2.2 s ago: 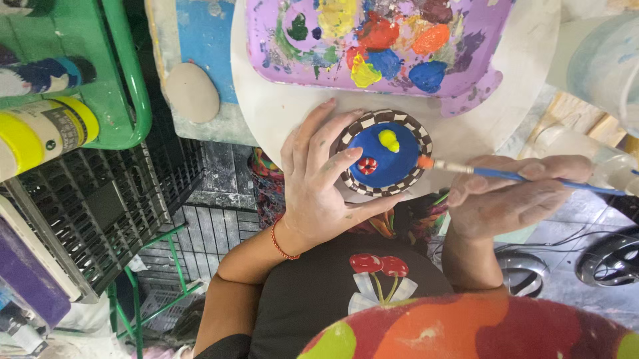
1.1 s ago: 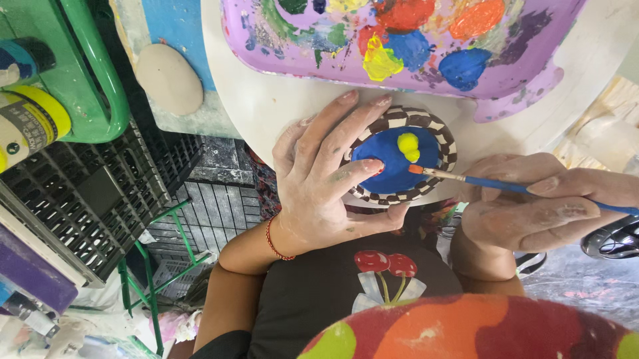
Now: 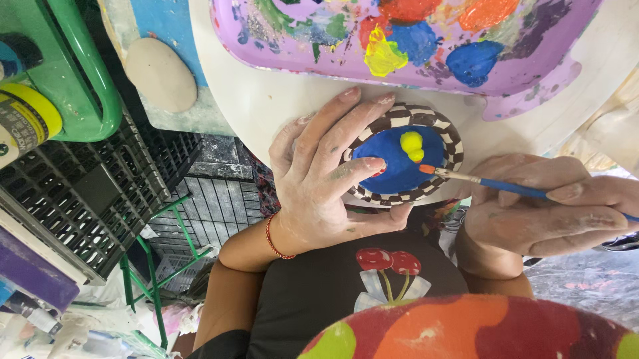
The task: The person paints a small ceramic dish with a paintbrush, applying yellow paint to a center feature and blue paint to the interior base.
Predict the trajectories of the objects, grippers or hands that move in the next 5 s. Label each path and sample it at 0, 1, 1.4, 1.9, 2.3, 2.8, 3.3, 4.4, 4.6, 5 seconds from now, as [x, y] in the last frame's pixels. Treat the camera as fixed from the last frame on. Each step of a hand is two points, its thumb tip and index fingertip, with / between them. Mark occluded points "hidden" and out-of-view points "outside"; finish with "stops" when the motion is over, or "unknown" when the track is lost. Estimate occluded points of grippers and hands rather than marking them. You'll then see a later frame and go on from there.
checkered ceramic dish with blue interior: [402, 156] [400, 155] [400, 156] [399, 155] [397, 156] [401, 166] [399, 168] [396, 172] stops
blue-handled paintbrush: [533, 192] [527, 197] [521, 198] [520, 195] [537, 193] [638, 127] [591, 154] [476, 245] [473, 245] [471, 248]
left hand: [412, 188]/[376, 161] [416, 199]/[376, 159] [414, 198]/[374, 161] [414, 201]/[377, 155] [415, 207]/[376, 155] [402, 209]/[367, 170] [403, 211]/[361, 177] [413, 190]/[315, 242] [408, 183]/[332, 202] [415, 180]/[306, 245]
right hand: [520, 199]/[607, 218] [552, 195]/[628, 227] [493, 190]/[602, 229] [506, 178]/[595, 228] [538, 169]/[618, 223] outside [509, 138]/[552, 128] [463, 261]/[516, 256] [424, 235]/[488, 240] [420, 213]/[488, 236]

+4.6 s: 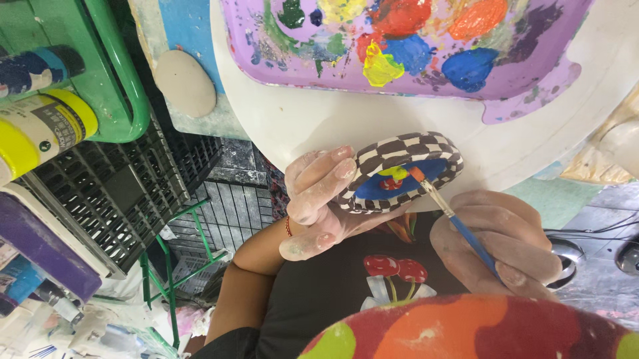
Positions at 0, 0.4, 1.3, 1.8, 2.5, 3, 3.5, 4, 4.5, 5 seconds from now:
blue-handled paintbrush: [478, 246] [476, 249] [475, 246] [493, 251] [525, 190] [524, 188] [526, 188] [524, 189] [537, 192] [556, 176]
left hand: [415, 186]/[340, 198] [422, 183]/[316, 238] [408, 186]/[341, 198] [417, 203]/[336, 223] [407, 228]/[323, 179] [408, 232]/[330, 181] [409, 233]/[325, 178] [411, 224]/[324, 181] [412, 227]/[326, 182] [404, 235]/[320, 176]
right hand: [430, 236]/[493, 241] [427, 215]/[492, 237] [445, 222]/[496, 239] [440, 224]/[538, 242] [543, 177]/[614, 210] [531, 177]/[597, 217] [499, 175]/[589, 222] [486, 172]/[602, 219] [588, 212]/[583, 165] [609, 192]/[550, 184]

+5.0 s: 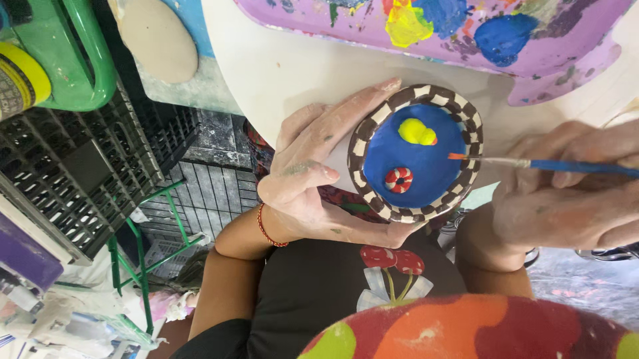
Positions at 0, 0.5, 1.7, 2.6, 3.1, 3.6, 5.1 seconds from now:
checkered ceramic dish with blue interior: [415, 154] [408, 171] stops
blue-handled paintbrush: [564, 167] [559, 159] [550, 151] [552, 149] [549, 149] [548, 150] [547, 158]
left hand: [417, 226]/[337, 158] [400, 230]/[366, 194] [414, 246]/[382, 176] [413, 250]/[376, 174] [407, 260]/[385, 170] [408, 265]/[374, 174] [412, 254]/[364, 186]
right hand: [619, 184]/[556, 174] outside/[589, 146] outside/[579, 145] outside/[589, 139] outside/[558, 144] outside/[544, 151] outside/[542, 169]

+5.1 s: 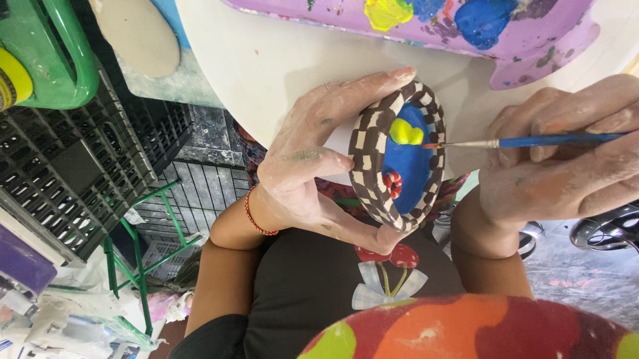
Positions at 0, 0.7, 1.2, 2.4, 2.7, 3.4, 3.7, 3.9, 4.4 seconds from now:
checkered ceramic dish with blue interior: [398, 156] [400, 157] [399, 157] [399, 157] [399, 158] [398, 170] [390, 185] [391, 197] [404, 176]
blue-handled paintbrush: [544, 141] [539, 138] [540, 135] [538, 132] [537, 133] [566, 137] [585, 155] [573, 159] [569, 185]
left hand: [408, 240]/[357, 171] [406, 244]/[366, 177] [406, 249]/[361, 178] [406, 244]/[370, 177] [406, 246]/[367, 179] [403, 240]/[330, 156] [381, 256]/[304, 139] [352, 275]/[309, 116] [419, 241]/[327, 140]
right hand: outside/[540, 152] outside/[542, 134] outside/[547, 133] outside/[538, 134] outside/[535, 134] outside/[561, 135] outside/[574, 154] outside/[588, 150] [627, 207]/outside

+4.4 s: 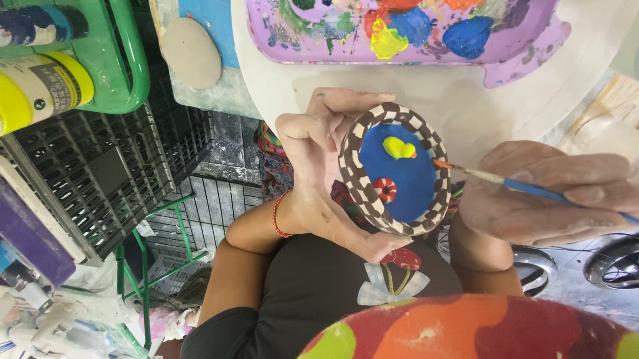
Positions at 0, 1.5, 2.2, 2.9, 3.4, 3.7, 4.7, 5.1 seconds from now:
checkered ceramic dish with blue interior: [395, 170] [394, 169] [394, 171] [392, 170] [384, 168] [378, 168] [367, 155] [382, 151]
blue-handled paintbrush: [544, 193] [521, 216] [523, 219] [518, 218] [553, 187] [542, 187] [522, 208] [517, 210]
left hand: [409, 229]/[335, 136] [404, 234]/[327, 137] [407, 238]/[327, 138] [404, 235]/[328, 135] [388, 227]/[319, 129] [351, 214]/[336, 98] [322, 205]/[386, 77] [354, 172]/[383, 82]
right hand: [592, 211]/[623, 192] [562, 248]/[527, 203] [576, 248]/[537, 201] [575, 253]/[543, 206] [591, 200]/[601, 159] [606, 205]/[552, 166] [585, 246]/[512, 195] [579, 253]/[490, 194]

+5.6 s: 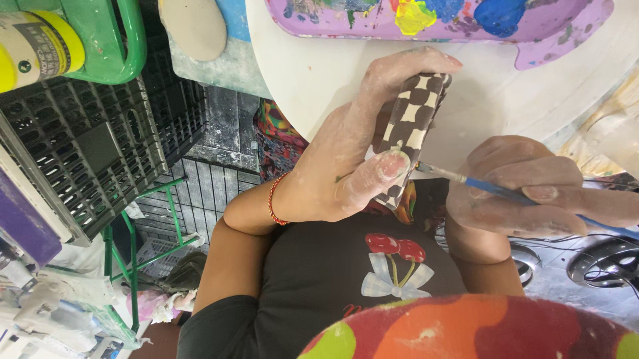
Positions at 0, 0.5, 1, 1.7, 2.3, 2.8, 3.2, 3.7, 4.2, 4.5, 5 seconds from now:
checkered ceramic dish with blue interior: [411, 138] [411, 139] [410, 140] [411, 140] [411, 138] [408, 137] [393, 137] [388, 138] [387, 137] [393, 131] [415, 117]
blue-handled paintbrush: [519, 197] [518, 199] [518, 194] [524, 192] [516, 190] [511, 216] [520, 219] [525, 206] [519, 220] [513, 219] [510, 217]
left hand: [390, 160]/[416, 80] [394, 162]/[421, 80] [390, 165]/[421, 80] [392, 165]/[417, 83] [402, 161]/[423, 78] [400, 188]/[410, 74] [387, 207]/[378, 78] [421, 229]/[373, 72] [399, 234]/[385, 68] [384, 216]/[391, 72] [387, 196]/[409, 74]
right hand: [579, 230]/[522, 179] [570, 222]/[506, 180] [562, 204]/[536, 166] [584, 221]/[561, 164] [583, 217]/[507, 179] [551, 248]/[538, 207] [534, 208]/[579, 243] [532, 189]/[527, 202] [526, 216]/[534, 236] [492, 194]/[503, 227] [466, 205]/[480, 223]

